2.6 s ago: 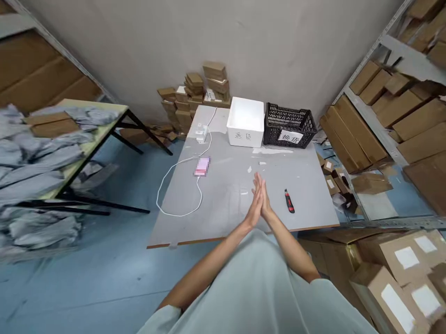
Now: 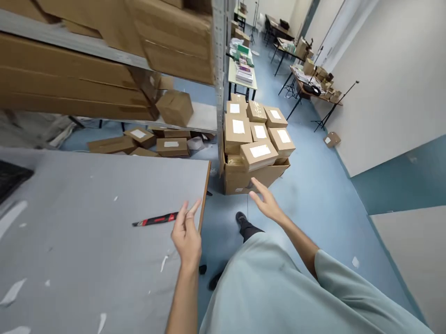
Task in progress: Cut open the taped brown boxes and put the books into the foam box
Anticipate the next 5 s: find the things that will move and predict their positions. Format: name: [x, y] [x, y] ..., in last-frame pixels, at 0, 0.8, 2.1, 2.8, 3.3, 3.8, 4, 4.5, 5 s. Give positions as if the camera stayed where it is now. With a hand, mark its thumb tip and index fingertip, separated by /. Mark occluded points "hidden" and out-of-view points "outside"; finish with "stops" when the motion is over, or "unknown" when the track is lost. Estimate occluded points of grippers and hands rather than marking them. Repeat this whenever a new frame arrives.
taped brown box with white label: [259, 154] [250, 156] outside stops
brown box with yellow tape: [282, 141] [282, 141] [282, 141] [279, 136] [254, 142] [93, 284] [103, 293] [97, 306] [97, 306]
large taped brown box: [238, 131] [238, 131] [238, 131] [238, 131] [238, 131] [238, 131] [238, 131] [238, 131] [227, 125]
left hand: [190, 213]/[185, 201] [243, 163]/[235, 165] [188, 192]/[185, 187] [279, 145]/[275, 143] [266, 155]/[258, 140] [136, 265]/[127, 256] [149, 269]/[143, 261] [227, 145]/[215, 141] [222, 138]/[214, 137]
right hand: [247, 193]/[246, 181] [268, 156]/[267, 155] [225, 180]/[225, 179] unknown

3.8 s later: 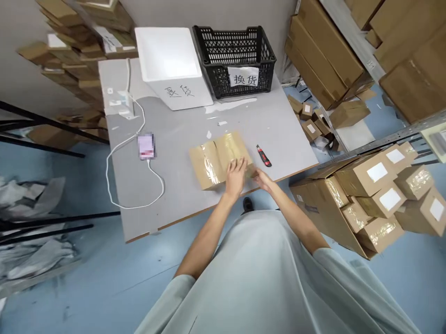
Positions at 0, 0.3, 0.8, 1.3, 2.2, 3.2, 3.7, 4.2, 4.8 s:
brown box with yellow tape: [233, 153] [229, 159] [223, 161] stops
large taped brown box: [369, 174] [369, 174] [369, 174] [373, 164] [243, 150] [238, 150] stops
small brown box with yellow tape: [385, 200] [385, 200] [385, 200] [385, 200] [385, 200] [373, 178] [268, 140] [262, 144] [262, 144]
left hand: [247, 168]/[250, 160] [244, 176]/[247, 169] [353, 175]/[348, 162] [359, 167]/[353, 160] [264, 166]/[265, 159] [370, 183]/[370, 173] [285, 158]/[286, 148] [322, 166]/[320, 158] [407, 206]/[399, 195]
right hand: [253, 166]/[250, 167] [253, 168]/[254, 170] [383, 193]/[377, 192] [376, 187]/[367, 182] unknown

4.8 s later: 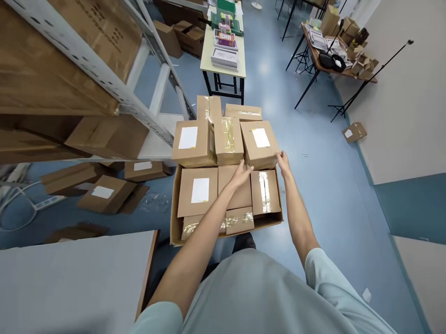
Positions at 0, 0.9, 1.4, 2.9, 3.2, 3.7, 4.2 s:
long taped brown box with white label: [260, 144] outside outside outside outside outside outside
left hand: [254, 167]/[245, 158] outside outside outside outside unknown
right hand: [276, 148]/[280, 149] [144, 274]/[166, 249] outside/[38, 327] outside outside outside outside

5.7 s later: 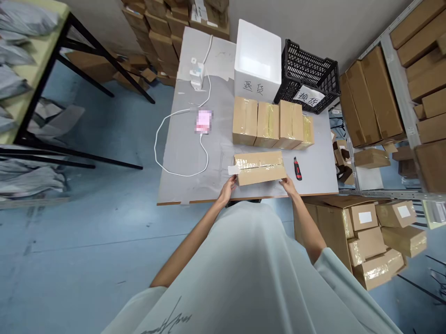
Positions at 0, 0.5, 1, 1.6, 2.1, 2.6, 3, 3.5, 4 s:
long taped brown box with white label: [259, 168] [258, 174] [256, 171] [260, 172] [257, 171] [256, 172] [257, 170] [255, 172] [267, 172]
left hand: [235, 181]/[237, 174] [239, 177]/[235, 171] [229, 176]/[229, 176] [239, 176]/[236, 175] [236, 167]/[234, 170] [242, 188]/[236, 179] [241, 173]/[236, 171] [238, 171]/[235, 173] [243, 165]/[244, 172]
right hand: [279, 177]/[279, 170] [278, 172]/[276, 169] [282, 174]/[279, 173] [285, 174]/[280, 175] [281, 166]/[278, 173] [274, 187]/[273, 176] [277, 174]/[276, 175] [272, 174]/[273, 168] [285, 172]/[288, 170]

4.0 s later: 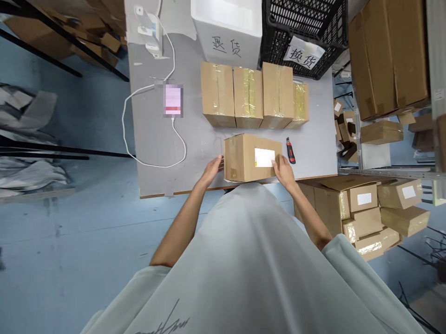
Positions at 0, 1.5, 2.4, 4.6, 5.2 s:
taped brown box with white label: [218, 94] [218, 94] [218, 94] [253, 90] [256, 90]
brown box with yellow tape: [248, 96] [248, 96] [248, 96] [280, 95] [282, 93]
large taped brown box: [277, 94] [277, 94] [277, 94] [305, 95] [308, 90]
small brown box with yellow tape: [300, 103] [300, 103] [300, 103] [329, 98] [328, 100]
long taped brown box with white label: [252, 158] [259, 154] [235, 155] [231, 159] [230, 160]
left hand: [221, 153]/[226, 159] [237, 159]/[234, 157] [207, 165]/[212, 167] unknown
right hand: [271, 158]/[277, 154] [273, 159]/[278, 153] [259, 167]/[257, 164] [317, 113]/[327, 114] [285, 150]/[287, 148]

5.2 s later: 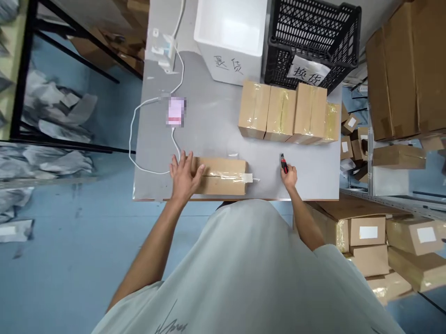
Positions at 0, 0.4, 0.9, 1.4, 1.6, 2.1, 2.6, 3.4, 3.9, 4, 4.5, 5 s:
long taped brown box with white label: [219, 176] [219, 174] [217, 176] [220, 175] [220, 175] [221, 175] [209, 175] [254, 168] stops
red and black utility knife: [284, 164] [249, 165] [190, 179] [187, 179] [188, 179] [246, 181] [260, 182] [272, 171] [253, 185] [240, 190] [229, 191] [228, 189]
left hand: [206, 166]/[195, 152] [190, 185]/[191, 168] [188, 188]/[193, 167] [192, 187]/[195, 167] [192, 186]/[197, 167] [191, 184]/[195, 167] [181, 181]/[179, 167] [227, 174]/[227, 158] [229, 167]/[229, 156] stops
right hand: [282, 169]/[285, 166] [248, 164]/[250, 167] [190, 182]/[203, 178] [189, 183]/[203, 178] [192, 181]/[203, 178] [246, 183]/[253, 182] [254, 179]/[255, 180] [273, 176]/[274, 163] [251, 191]/[256, 175] [239, 196]/[245, 178] [230, 199]/[238, 183] [233, 204]/[239, 184]

